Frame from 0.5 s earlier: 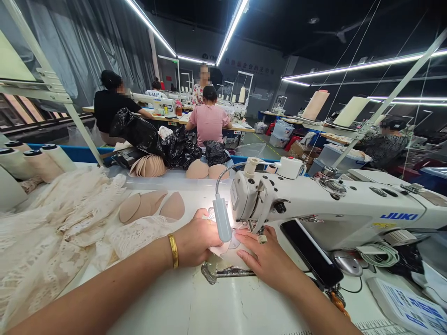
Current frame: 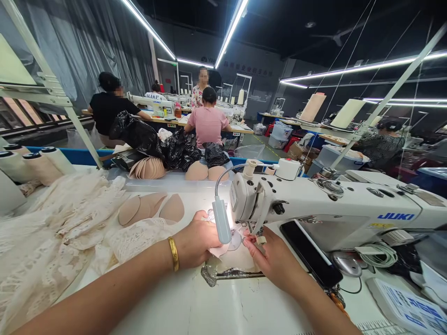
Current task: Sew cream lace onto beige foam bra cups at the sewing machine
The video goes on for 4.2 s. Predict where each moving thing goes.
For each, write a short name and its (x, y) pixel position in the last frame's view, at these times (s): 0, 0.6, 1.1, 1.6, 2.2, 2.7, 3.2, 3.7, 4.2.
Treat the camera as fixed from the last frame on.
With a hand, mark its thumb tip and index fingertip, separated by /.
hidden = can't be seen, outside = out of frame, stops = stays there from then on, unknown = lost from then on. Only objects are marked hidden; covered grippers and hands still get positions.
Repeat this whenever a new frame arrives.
lace-covered beige bra cup: (230, 251) (230, 253) (229, 250) (220, 243) (217, 234) (208, 217) stops
cream lace piece: (138, 238) (138, 238) (138, 238) (138, 238) (138, 238) (138, 238) (163, 313) outside outside
right hand: (249, 239)/(244, 238) (249, 241)/(245, 240) (249, 243)/(245, 242) (243, 261)/(237, 268) (241, 253)/(233, 249) (239, 254)/(232, 248) (208, 310)/(206, 265) outside (188, 322)/(193, 291)

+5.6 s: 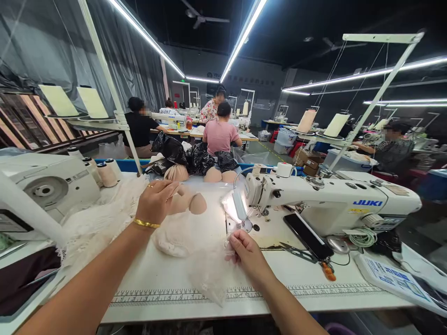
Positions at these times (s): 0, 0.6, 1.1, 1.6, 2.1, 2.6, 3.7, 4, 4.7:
cream lace piece: (212, 265) (209, 263) (213, 280) (224, 229) (232, 241) (235, 241) (239, 241) (239, 238) (238, 234)
beige foam bra cup: (176, 197) (204, 245) (214, 266) (221, 223) (232, 234) (236, 237) (238, 235) (239, 233) (237, 229)
left hand: (171, 188)/(178, 184) (199, 222)/(196, 225) (225, 284)/(239, 231) (210, 226)/(209, 235) (227, 238)/(226, 245) (230, 235)/(234, 242) (237, 236)/(236, 238) unknown
right hand: (231, 233)/(231, 245) (236, 232)/(231, 243) (226, 267)/(223, 270) (237, 232)/(229, 225) (247, 234)/(239, 240) (252, 237)/(242, 241) (250, 234)/(242, 233) (251, 232)/(246, 234) (251, 231)/(247, 234)

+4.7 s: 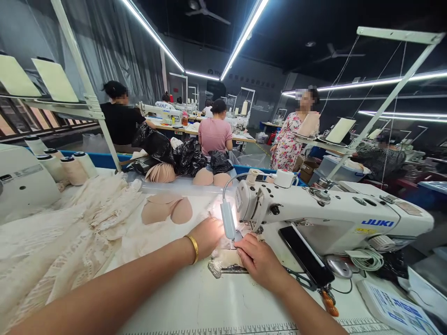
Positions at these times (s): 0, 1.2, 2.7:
cream lace piece: (226, 249) (199, 318) (230, 283)
beige foam bra cup: (225, 244) (207, 323) (230, 257)
left hand: (218, 240)/(221, 240) (193, 275)/(200, 279) (224, 277)/(219, 281)
right hand: (241, 249)/(236, 253) (225, 323)/(232, 282) (246, 250)/(234, 249)

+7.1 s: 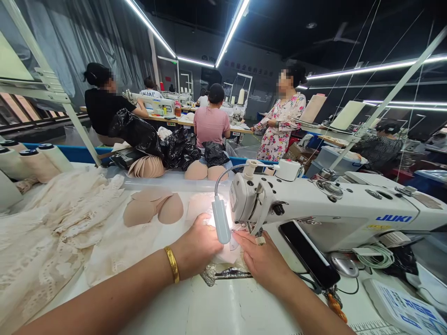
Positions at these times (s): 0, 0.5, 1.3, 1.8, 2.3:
cream lace piece: (229, 251) (230, 250) (230, 252) (229, 249) (212, 221)
beige foam bra cup: (228, 248) (228, 247) (228, 248) (228, 245) (212, 219)
right hand: (247, 249)/(231, 235) (249, 242)/(241, 242) (248, 258)/(235, 263) (248, 256)/(231, 255) (245, 253)/(231, 250)

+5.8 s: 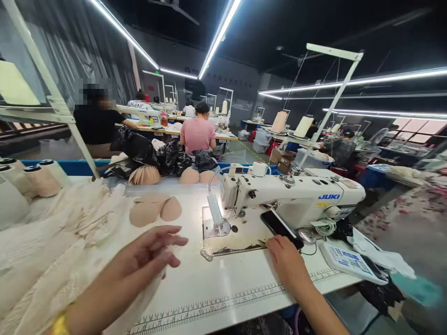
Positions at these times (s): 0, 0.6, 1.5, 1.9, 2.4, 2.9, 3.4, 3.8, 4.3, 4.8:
cream lace piece: hidden (167, 320) (208, 270) (194, 290) (185, 280) (190, 276) (188, 291) (202, 243) (210, 245) (213, 247)
beige foam bra cup: (143, 213) (143, 213) (143, 213) (143, 213) (148, 209) (165, 231) (192, 264) (198, 238) (210, 241) (214, 245)
right hand: (268, 243)/(266, 249) (211, 268)/(213, 274) (221, 255)/(219, 248) (210, 256)/(211, 271) (204, 253)/(208, 269) (209, 244)/(208, 256) (201, 264)/(201, 269) (224, 241)/(215, 245) (225, 241)/(216, 249) (228, 247)/(218, 253)

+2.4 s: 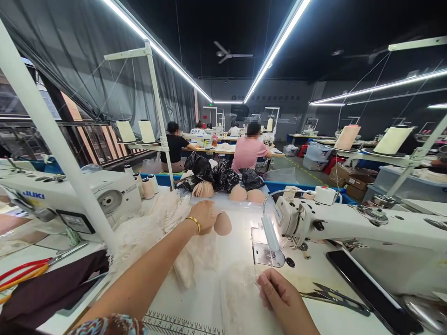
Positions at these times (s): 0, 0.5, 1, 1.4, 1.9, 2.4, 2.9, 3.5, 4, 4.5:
cream lace piece: (241, 296) (246, 293) (247, 308) (261, 261) (262, 267) (267, 271) (270, 272) (271, 269) (271, 267) (266, 266)
beige foam bra cup: (206, 216) (221, 237) (251, 282) (259, 255) (264, 259) (271, 261) (273, 262) (274, 259) (273, 258) (268, 258)
right hand: (260, 274)/(263, 293) (265, 265)/(262, 279) (259, 284)/(258, 291) (286, 268)/(275, 269) (280, 268)/(270, 273) (285, 277)/(273, 280) (287, 276)/(274, 275) (288, 267)/(275, 262) (288, 266)/(276, 262) (278, 263)/(277, 262)

